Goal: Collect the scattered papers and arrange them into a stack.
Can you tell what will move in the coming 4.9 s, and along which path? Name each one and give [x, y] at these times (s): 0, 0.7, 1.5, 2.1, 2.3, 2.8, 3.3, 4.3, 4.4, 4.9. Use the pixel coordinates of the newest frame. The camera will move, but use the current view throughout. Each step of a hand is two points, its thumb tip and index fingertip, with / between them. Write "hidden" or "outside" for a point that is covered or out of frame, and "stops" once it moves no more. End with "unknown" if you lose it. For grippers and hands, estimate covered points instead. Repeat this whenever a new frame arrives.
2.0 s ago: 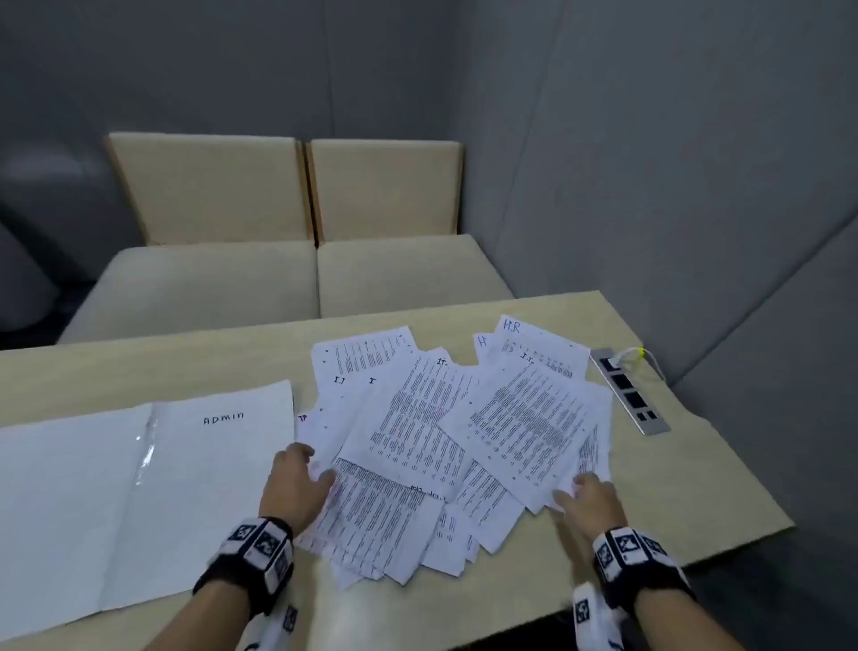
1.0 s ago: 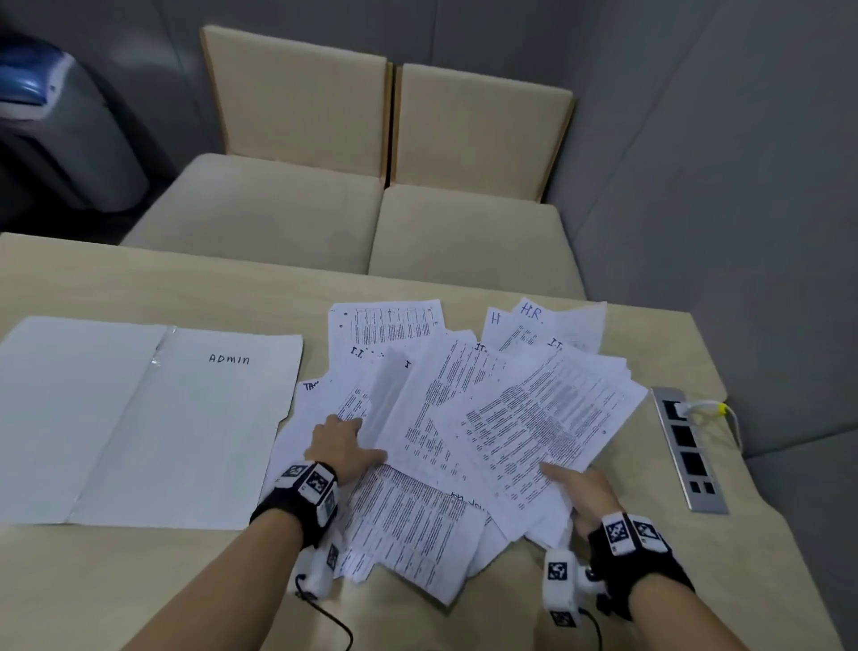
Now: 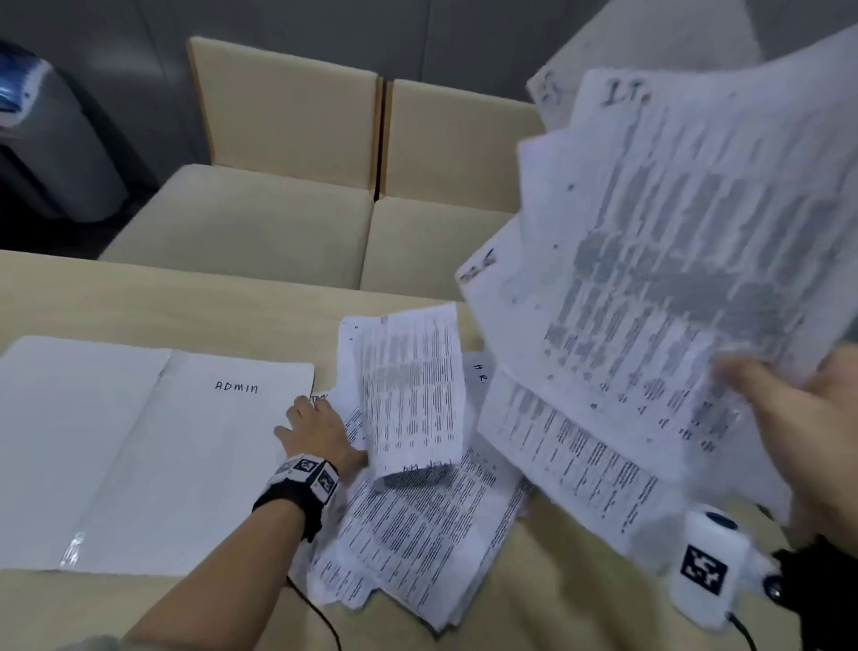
stack of printed papers: [657, 295] [474, 462] [461, 466] [442, 457] [440, 472] [441, 483] [481, 435] [473, 441] [473, 425] [448, 412]
left hand: [377, 447]/[315, 411] [394, 402]/[337, 401] [401, 435]/[380, 416] [387, 448]/[382, 431] [385, 445]/[351, 421] [368, 445]/[332, 427] [378, 404]/[368, 425] [365, 415]/[332, 420] [368, 413]/[343, 414] [401, 394]/[399, 386]
right hand: [701, 337]/[728, 369] [547, 460]/[602, 463] [534, 455]/[536, 460] [480, 463]/[501, 451] [495, 471]/[493, 473] [489, 490]/[495, 477] [532, 452]/[519, 447] [511, 423]/[515, 411] [502, 410]/[508, 396] [464, 382]/[490, 377]

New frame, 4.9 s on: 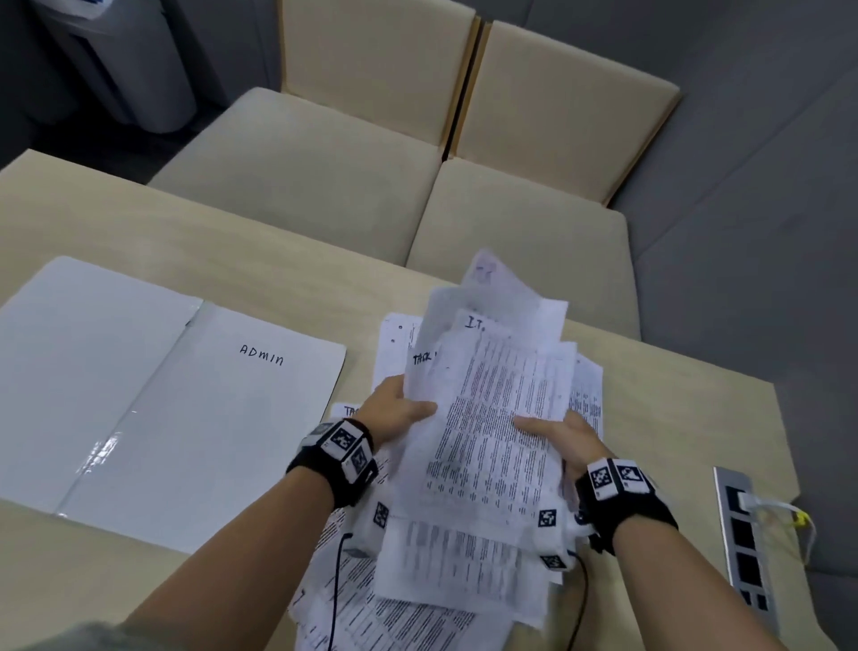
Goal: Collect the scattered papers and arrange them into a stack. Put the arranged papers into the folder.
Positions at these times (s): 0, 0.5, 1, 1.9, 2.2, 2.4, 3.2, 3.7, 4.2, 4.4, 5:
stack of printed papers: [483, 436] [562, 416] [776, 369] [697, 450] [535, 517] [501, 508] [570, 411] [563, 429] [566, 412] [551, 434] [564, 410]
left hand: [435, 406]/[433, 394] [395, 480]/[377, 434] [393, 475]/[374, 414] [415, 450]/[396, 392] [425, 433]/[398, 398] [455, 445]/[423, 417] [453, 436]/[442, 385] [503, 415]/[478, 346] [507, 405]/[475, 374] [503, 391]/[450, 329] [492, 394]/[408, 326]
right hand: [509, 409]/[537, 403] [608, 426]/[611, 401] [852, 427]/[852, 416] [804, 471]/[778, 442] [592, 534]/[586, 524] [559, 515]/[556, 502] [636, 500]/[641, 516] [582, 459]/[599, 451] [621, 454]/[628, 459] [627, 455]/[637, 451] [642, 440]/[631, 434]

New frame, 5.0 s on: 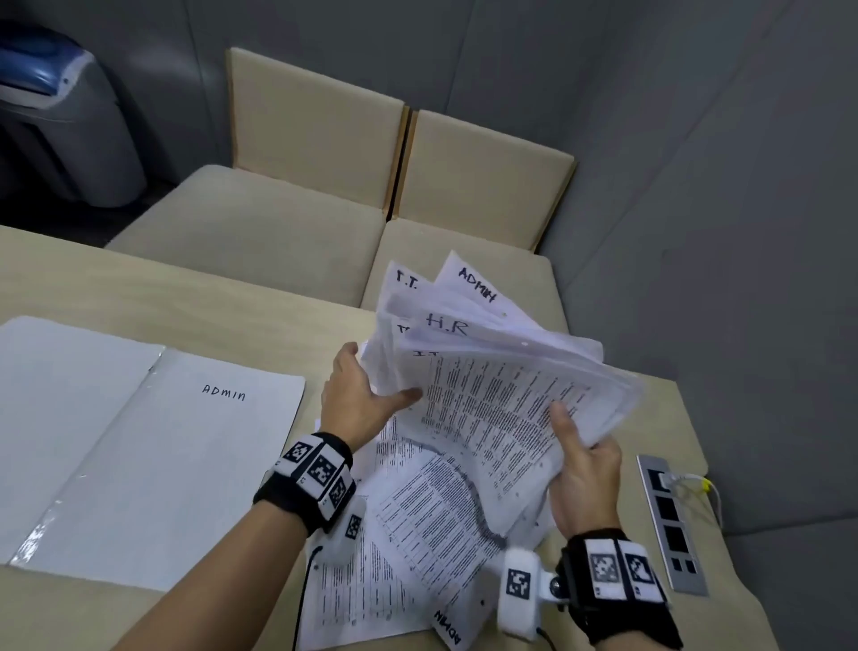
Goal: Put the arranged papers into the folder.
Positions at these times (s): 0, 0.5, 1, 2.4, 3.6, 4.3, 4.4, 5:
stack of printed papers: [489, 396] [496, 408] [473, 414] [492, 546] [510, 491] [464, 485] [460, 484] [469, 513]
left hand: [431, 390]/[359, 346] [446, 402]/[393, 338] [429, 377]/[390, 350] [434, 455]/[439, 450] [410, 453]/[411, 471] [350, 489]/[301, 483] [349, 479]/[329, 476] [439, 469]/[422, 458]
right hand: [547, 408]/[540, 407] [540, 429]/[546, 415] [510, 439]/[515, 436] [557, 514]/[513, 470] [544, 478]/[542, 475] [507, 467]/[508, 454] [502, 464]/[501, 444] [510, 481]/[498, 479]

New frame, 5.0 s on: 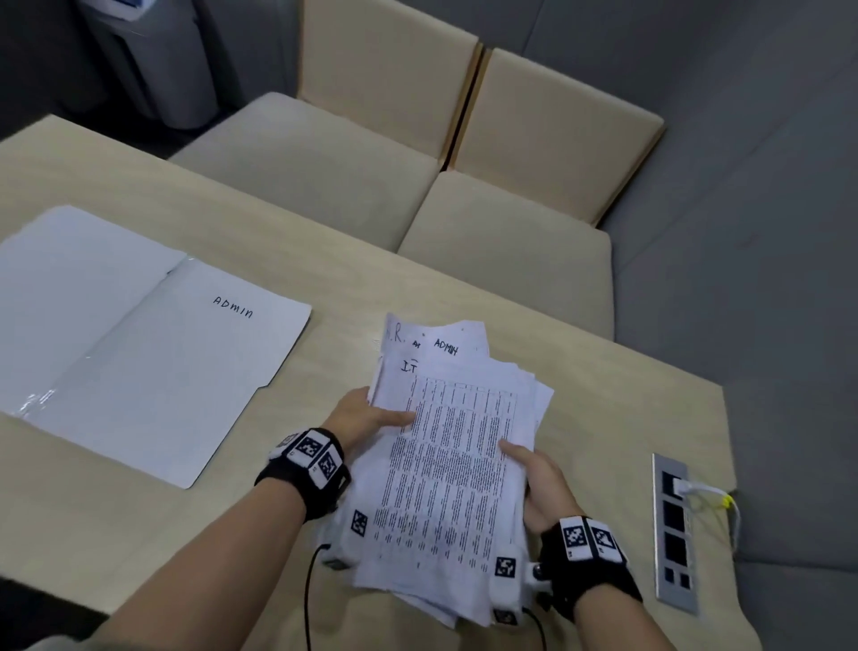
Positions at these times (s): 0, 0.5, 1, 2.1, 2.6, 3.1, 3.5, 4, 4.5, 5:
stack of printed papers: [446, 470] [527, 347] [502, 369] [503, 364] [502, 353] [516, 354] [527, 337] [509, 334] [519, 338] [490, 366]
left hand: [421, 418]/[409, 406] [452, 343]/[443, 287] [426, 289]/[404, 260] [443, 247]/[438, 291] [459, 315]/[423, 283] [458, 345]/[435, 308] [460, 333]/[451, 327] [449, 312]/[446, 310] [398, 329]/[396, 307] [414, 342]/[404, 316]
right hand: [498, 448]/[488, 444] [559, 374]/[563, 370] [547, 371]/[555, 358] [612, 324]/[598, 356] [542, 366]/[571, 346] [532, 380]/[551, 362] [516, 410]/[540, 368] [508, 385]/[533, 373] [578, 388]/[573, 366] [569, 393]/[601, 359]

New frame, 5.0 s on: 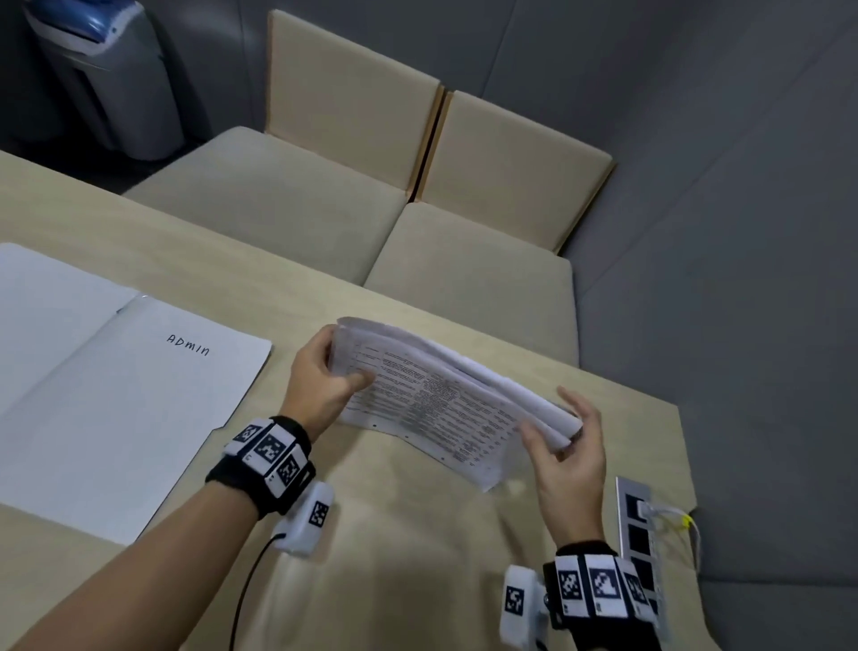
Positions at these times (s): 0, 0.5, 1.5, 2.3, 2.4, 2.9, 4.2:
stack of printed papers: [449, 400] [446, 398] [448, 392] [460, 381] [447, 377] [460, 356] [414, 366]
left hand: [373, 377]/[363, 352] [382, 377]/[369, 345] [404, 363]/[401, 357] [425, 356]/[387, 323] [411, 355]/[374, 323] [415, 346]/[387, 334] [376, 389]/[359, 369]
right hand: [527, 424]/[554, 389] [544, 419]/[536, 412] [490, 413]/[529, 344] [484, 413]/[505, 386] [476, 424]/[502, 392] [468, 404]/[475, 383] [442, 429]/[447, 415]

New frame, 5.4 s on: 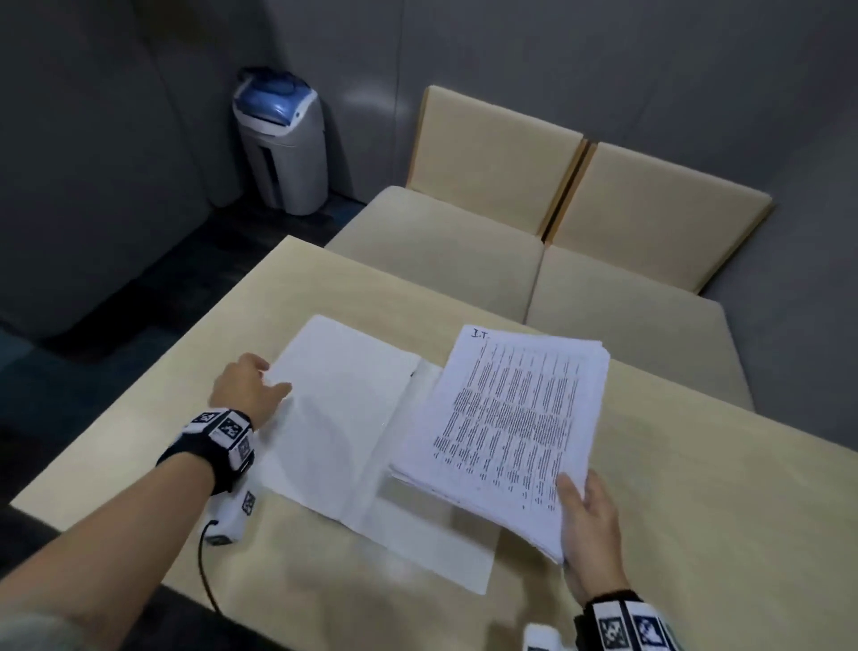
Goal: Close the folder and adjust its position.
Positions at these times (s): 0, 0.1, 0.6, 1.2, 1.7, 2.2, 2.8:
stack of printed papers: [507, 427] [481, 437] [448, 464] [488, 477] hidden hidden hidden
white folder labeled ADMIN: [382, 443] [376, 439] [358, 436] [412, 427] [462, 467] [468, 460] [442, 457]
left hand: [289, 386]/[266, 372] [278, 404]/[238, 389] [252, 398]/[247, 402] [417, 431]/[383, 380] [439, 478]/[423, 454] [459, 487]/[431, 409] [395, 440]/[391, 416]
right hand: [561, 478]/[552, 468] [535, 487]/[526, 475] [499, 506]/[508, 509] [485, 505]/[501, 495] [544, 470]/[506, 490] [497, 496]/[508, 463] [495, 495]/[509, 482]

